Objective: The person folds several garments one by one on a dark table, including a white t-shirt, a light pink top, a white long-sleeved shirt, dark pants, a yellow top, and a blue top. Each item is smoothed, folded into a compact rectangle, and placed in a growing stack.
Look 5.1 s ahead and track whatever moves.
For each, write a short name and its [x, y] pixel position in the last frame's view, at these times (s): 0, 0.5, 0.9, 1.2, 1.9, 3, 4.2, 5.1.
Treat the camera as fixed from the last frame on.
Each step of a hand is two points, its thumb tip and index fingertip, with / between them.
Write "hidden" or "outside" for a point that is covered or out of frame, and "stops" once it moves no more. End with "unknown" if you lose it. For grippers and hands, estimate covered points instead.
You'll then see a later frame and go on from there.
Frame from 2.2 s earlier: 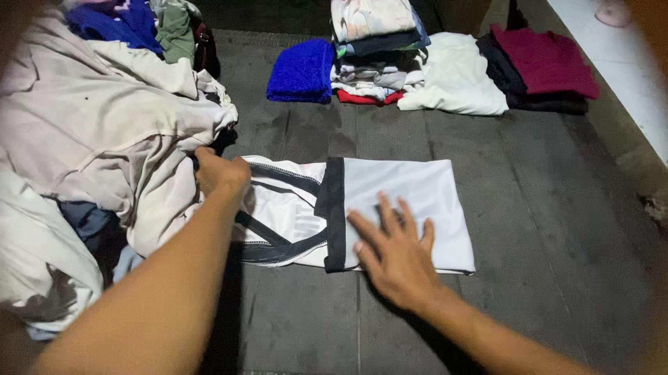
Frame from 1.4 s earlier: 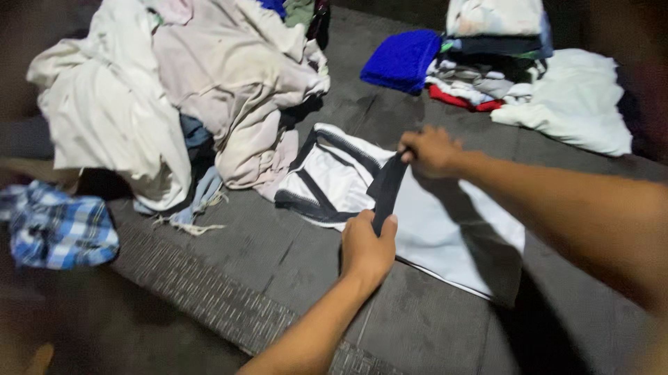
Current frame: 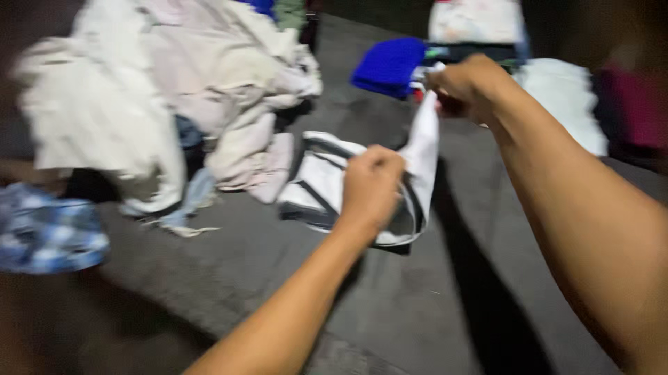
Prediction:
white shirt with black trim: [376, 198] [301, 178] [313, 173] [311, 175] [320, 176] [325, 170] [476, 28] [471, 26]
left hand: [399, 163]/[402, 167] [283, 192]/[253, 180] [368, 263]/[348, 210] [353, 242]/[316, 207] [335, 212]/[336, 224] [338, 184]/[343, 184] [353, 156]/[356, 168] [243, 134]/[233, 128]
right hand: [425, 88]/[431, 93] [360, 139]/[376, 142] [359, 181]/[354, 161] [363, 157]/[370, 128] [377, 133]/[380, 142] [374, 165]/[355, 169] [482, 48]/[473, 57] [251, 88]/[252, 78]

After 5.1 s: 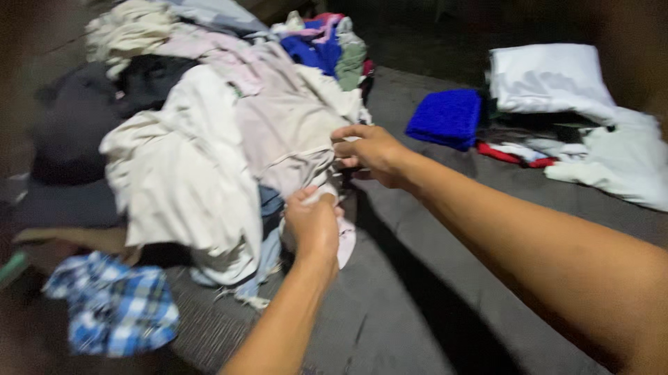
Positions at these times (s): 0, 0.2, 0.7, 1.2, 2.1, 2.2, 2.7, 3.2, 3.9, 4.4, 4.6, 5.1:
pale pink shorts with dark waistband: [294, 141] [294, 141] [306, 147] [513, 276] [597, 311] [586, 300] [574, 307] [581, 355] [585, 363] outside outside [621, 374]
left hand: [332, 197]/[317, 189] [275, 193]/[252, 187] [265, 179]/[222, 181] [467, 217]/[479, 221] [524, 261]/[453, 235] [529, 293]/[457, 267] [566, 281]/[547, 278] [483, 310]/[456, 311] [573, 303]/[523, 296] [615, 301]/[599, 330] [597, 303]/[563, 327] [562, 295]/[528, 317]
right hand: [338, 151]/[336, 139] [289, 176]/[295, 141] [344, 160]/[333, 146] [604, 192]/[558, 214] outside outside outside/[652, 310] outside [602, 312]/[623, 291] [567, 357]/[574, 336] [576, 363]/[565, 343] [576, 367]/[562, 347]

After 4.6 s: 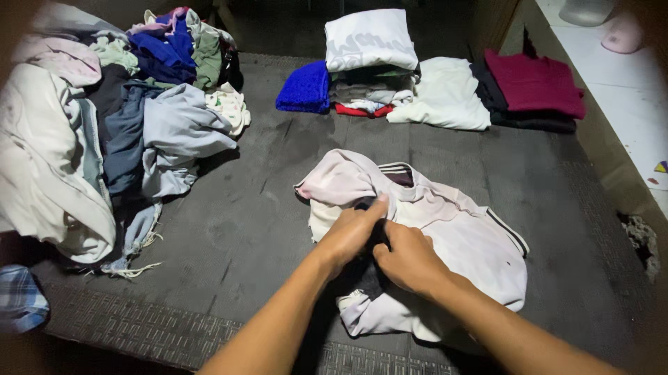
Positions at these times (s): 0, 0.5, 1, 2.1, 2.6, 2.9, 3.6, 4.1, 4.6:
pale pink shorts with dark waistband: [413, 248] [412, 246] [411, 244] [411, 241] [403, 235] [395, 237] [391, 240] [383, 234] [403, 278]
left hand: [380, 196]/[379, 226] [363, 199]/[361, 228] [364, 199]/[360, 230] [368, 200]/[341, 193] [355, 190]/[327, 168] [356, 223]/[327, 200] [353, 287]/[346, 260] [384, 305]/[371, 251] [383, 317]/[379, 275]
right hand: [378, 247]/[378, 237] [376, 248]/[372, 239] [372, 248]/[371, 239] [363, 271]/[363, 223] [362, 228]/[359, 206] [432, 206]/[435, 200] [475, 262]/[494, 240] [439, 298]/[452, 217] [469, 311]/[452, 305]

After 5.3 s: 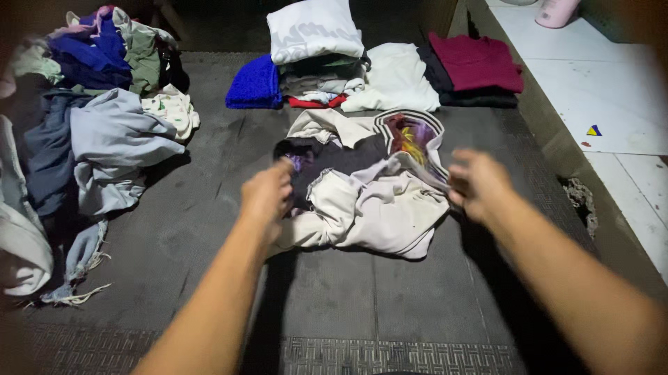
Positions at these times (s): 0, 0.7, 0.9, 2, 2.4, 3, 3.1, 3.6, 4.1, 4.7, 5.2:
pale pink shorts with dark waistband: [360, 187] [378, 195] [386, 181] [389, 245] [372, 210] [380, 220] [381, 224] [379, 221] [377, 228] [362, 223] [355, 226]
left hand: [289, 157]/[281, 164] [322, 197]/[313, 195] [289, 193]/[288, 187] [340, 176]/[330, 182] [272, 115]/[273, 128] [338, 212]/[298, 190] [334, 228]/[298, 195] [310, 218]/[285, 221] [293, 264]/[270, 228] [237, 208]/[240, 208] [257, 259]/[239, 228]
right hand: [461, 154]/[459, 150] [460, 183]/[477, 166] [516, 124]/[517, 127] [413, 174]/[435, 194] [461, 99]/[452, 106] [432, 205]/[446, 164] [442, 200]/[448, 168] [448, 205]/[475, 185] [442, 269]/[475, 250] [520, 258]/[528, 261] [417, 303]/[483, 265]

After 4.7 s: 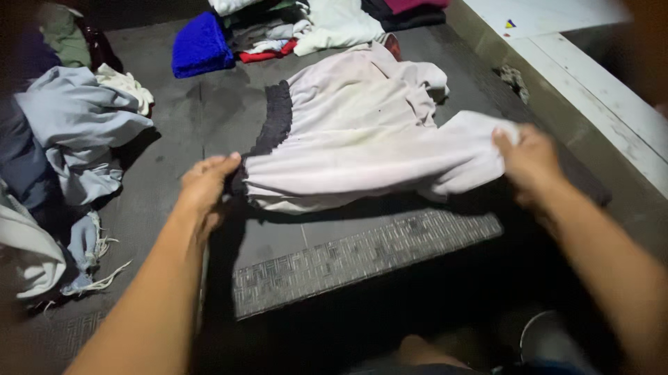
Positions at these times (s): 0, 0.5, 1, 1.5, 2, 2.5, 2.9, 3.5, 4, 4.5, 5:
pale pink shorts with dark waistband: [360, 141] [354, 145] [354, 141] [358, 136] [359, 160] [353, 174] [347, 178] [357, 169] [368, 164] stops
left hand: [238, 155]/[236, 159] [269, 200]/[239, 182] [256, 176]/[228, 162] [252, 180]/[258, 174] [237, 185]/[232, 178] [233, 194]/[213, 174] [436, 206]/[407, 160] [455, 202]/[455, 199] [444, 152]/[427, 170] [455, 150]/[415, 124] [453, 151]/[416, 127]
right hand: [497, 135]/[501, 141] [423, 198]/[469, 150] [417, 204]/[426, 187] [450, 191]/[459, 190] [444, 220]/[458, 202] [438, 270]/[414, 254] [436, 121]/[456, 104] [457, 101]/[468, 107] [410, 49]/[412, 54] [398, 37]/[398, 42] [391, 55]/[387, 55]

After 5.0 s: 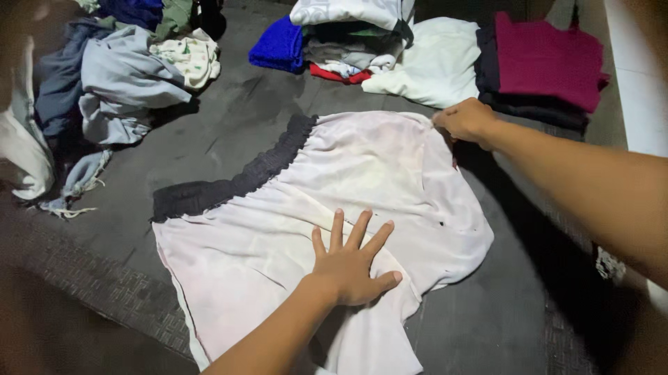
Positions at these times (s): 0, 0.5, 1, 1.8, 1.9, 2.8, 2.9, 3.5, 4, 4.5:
pale pink shorts with dark waistband: [329, 229] [326, 233] [333, 230] [331, 194] [334, 196] [322, 213] [323, 214] [324, 216] [316, 216] [316, 216]
left hand: [400, 281]/[389, 224] [394, 282]/[385, 226] [323, 143]/[308, 115] [295, 76]/[284, 60] [297, 73]/[278, 52] [416, 239]/[418, 227] [415, 246]/[420, 229] [409, 261]/[416, 223] [391, 274]/[404, 233] [388, 264]/[388, 219]
right hand: [438, 122]/[437, 118] [497, 147]/[499, 138] [472, 135]/[467, 130] [481, 99]/[466, 105] [478, 104]/[479, 102] [440, 230]/[442, 219] [434, 228]/[442, 228] [483, 213]/[487, 222] [448, 251]/[446, 233] [443, 269]/[429, 237]

